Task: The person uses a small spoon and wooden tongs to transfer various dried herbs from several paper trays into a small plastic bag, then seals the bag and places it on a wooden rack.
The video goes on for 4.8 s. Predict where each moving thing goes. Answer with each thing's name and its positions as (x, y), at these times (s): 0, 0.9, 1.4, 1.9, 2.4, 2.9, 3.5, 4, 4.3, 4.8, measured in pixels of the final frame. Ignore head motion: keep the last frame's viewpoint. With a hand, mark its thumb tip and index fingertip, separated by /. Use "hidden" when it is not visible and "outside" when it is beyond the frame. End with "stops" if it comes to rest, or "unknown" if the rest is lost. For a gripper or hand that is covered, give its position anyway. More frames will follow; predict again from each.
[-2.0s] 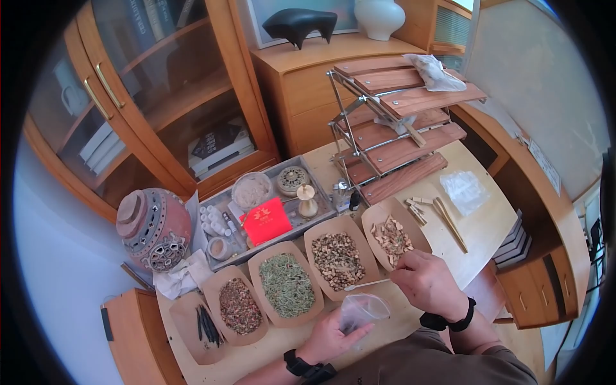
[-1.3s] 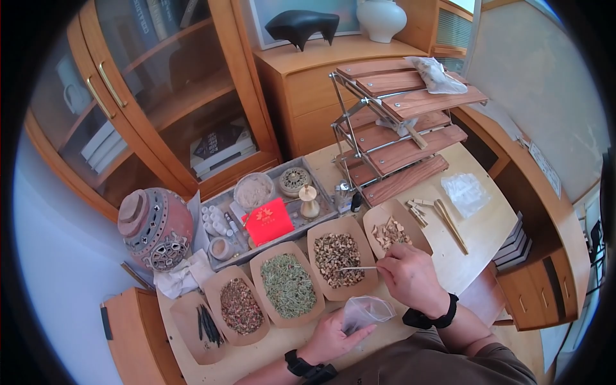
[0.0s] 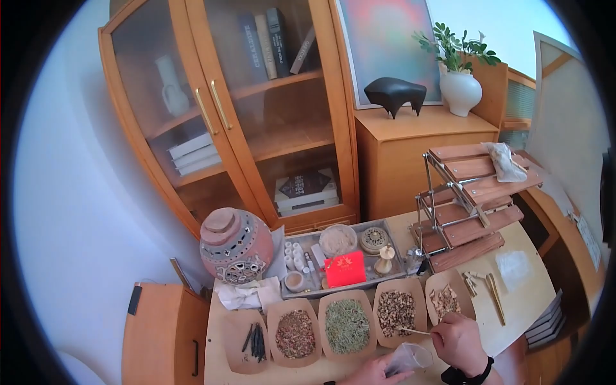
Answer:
small white spoon: (417, 332) (419, 316) (439, 339) (430, 343) (432, 337) (444, 315) (414, 309) (417, 308) (434, 321) (435, 335)
left hand: (408, 374)/(407, 363) (407, 375)/(409, 354) (405, 372)/(406, 352) (406, 370)/(408, 350) (404, 371)/(405, 350) (406, 370)/(406, 347) (407, 372)/(408, 350) (407, 371)/(407, 350) (403, 371)/(404, 348) (406, 369)/(404, 346)
right hand: (433, 336)/(435, 337) (436, 324)/(437, 320) (465, 342)/(466, 337) (458, 347)/(458, 339) (459, 341)/(458, 333) (468, 317)/(469, 312) (429, 311)/(427, 309) (435, 311)/(435, 306) (456, 320)/(455, 315) (464, 333)/(461, 328)

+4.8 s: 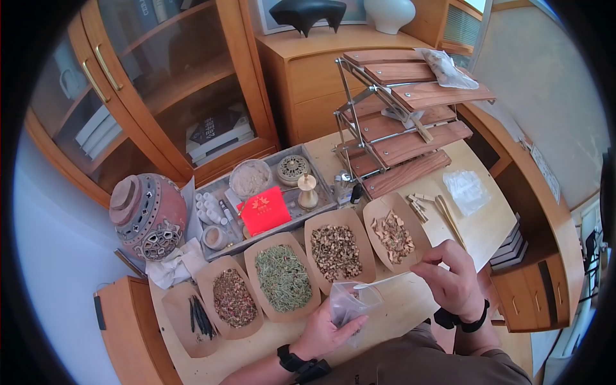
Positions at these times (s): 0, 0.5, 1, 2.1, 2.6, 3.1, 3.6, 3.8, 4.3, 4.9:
small white spoon: (387, 279) (382, 261) (353, 248) (391, 282) (394, 261) (374, 254) (353, 259) (350, 257) (368, 254) (385, 274)
right hand: (422, 272)/(418, 268) (412, 259)/(409, 256) (373, 248)/(373, 246) (424, 273)/(423, 267) (425, 258)/(425, 253) (403, 256)/(399, 253) (373, 257)/(372, 253) (376, 255)/(375, 252) (396, 255)/(394, 249) (416, 268)/(413, 263)

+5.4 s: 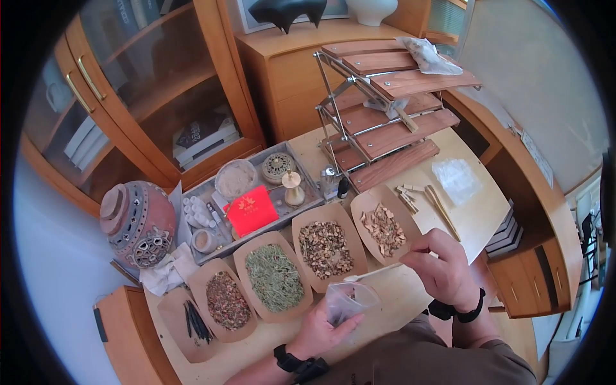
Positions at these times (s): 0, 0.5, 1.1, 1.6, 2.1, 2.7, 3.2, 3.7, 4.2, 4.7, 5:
small white spoon: (375, 271) (376, 249) (370, 253) (377, 250) (370, 270) (358, 249) (342, 242) (342, 221) (356, 227) (339, 239) (349, 242)
small clear plastic zip bag: (348, 303) (358, 311) (372, 331) (325, 323) (356, 328) (343, 311) stops
left hand: (356, 318)/(349, 291) (361, 323)/(359, 299) (361, 338)/(373, 316) (338, 326)/(345, 310) (363, 336)/(366, 311) (349, 306)/(353, 301) (348, 305)/(355, 307) (347, 305)/(355, 302) stops
right hand: (412, 267)/(405, 261) (408, 243)/(408, 238) (400, 249)/(400, 243) (407, 251)/(407, 247) (397, 273)/(394, 267) (385, 249)/(383, 246) (364, 242)/(360, 239) (370, 216)/(363, 213) (384, 220)/(381, 216) (362, 237)/(355, 233) (374, 240)/(369, 233)

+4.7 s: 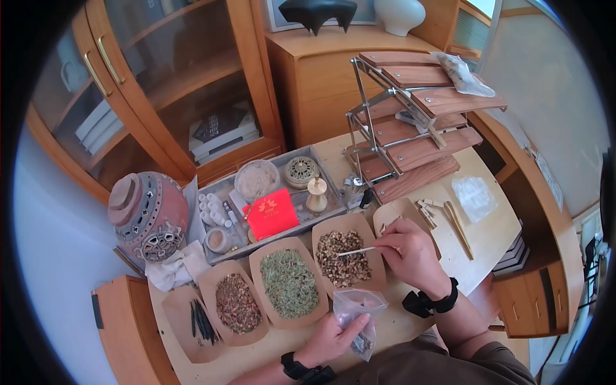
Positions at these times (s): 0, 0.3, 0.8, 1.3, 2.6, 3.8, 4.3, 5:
small white spoon: (360, 250) (371, 254) (389, 280) (390, 252) (375, 261) (380, 275) (378, 279) (376, 284)
right hand: (383, 250)/(377, 245) (395, 253)/(391, 246) (424, 271)/(419, 267) (417, 251)/(413, 248) (403, 258)/(399, 251) (409, 268)/(405, 263) (406, 272)/(403, 267) (396, 278)/(393, 274)

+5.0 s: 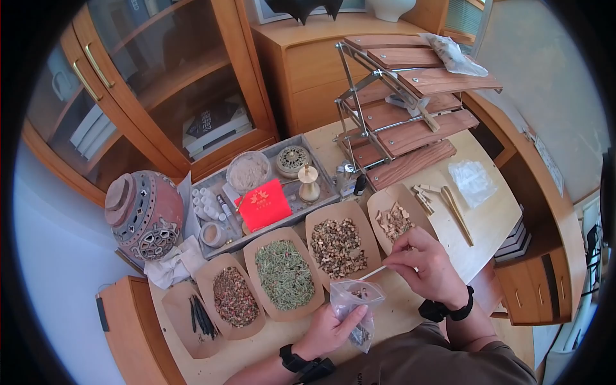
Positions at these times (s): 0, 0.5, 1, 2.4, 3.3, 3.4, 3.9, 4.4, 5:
small white spoon: (372, 273) (371, 277) (372, 277) (357, 249) (376, 239) (375, 231) (349, 242) (375, 247) (382, 244)
right hand: (392, 267)/(389, 263) (386, 274)/(383, 269) (390, 277)/(387, 271) (383, 245)/(380, 239) (407, 236)/(403, 232) (405, 228)/(400, 225) (373, 238)/(366, 235) (404, 243)/(399, 237) (412, 241)/(408, 236)

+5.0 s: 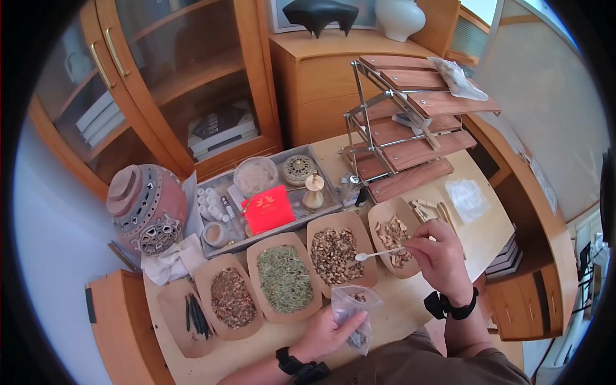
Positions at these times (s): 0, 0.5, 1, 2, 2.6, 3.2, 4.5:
small white spoon: (382, 252) (359, 252) (360, 253) (379, 275) (379, 256) (368, 257) (382, 268)
small clear plastic zip bag: (355, 315) (356, 315) (356, 316) (355, 315) (355, 316) (368, 320) (356, 313)
left hand: (362, 316)/(365, 309) (362, 317)/(364, 309) (362, 316)/(365, 306) (362, 316)/(363, 309) (361, 315)/(364, 314) (369, 328)/(370, 310) (360, 315)/(362, 310)
right hand: (410, 250)/(407, 245) (380, 251)/(376, 247) (387, 251)/(382, 246) (407, 267)/(402, 262) (406, 252)/(404, 248) (395, 253)/(392, 249) (413, 262)/(408, 256)

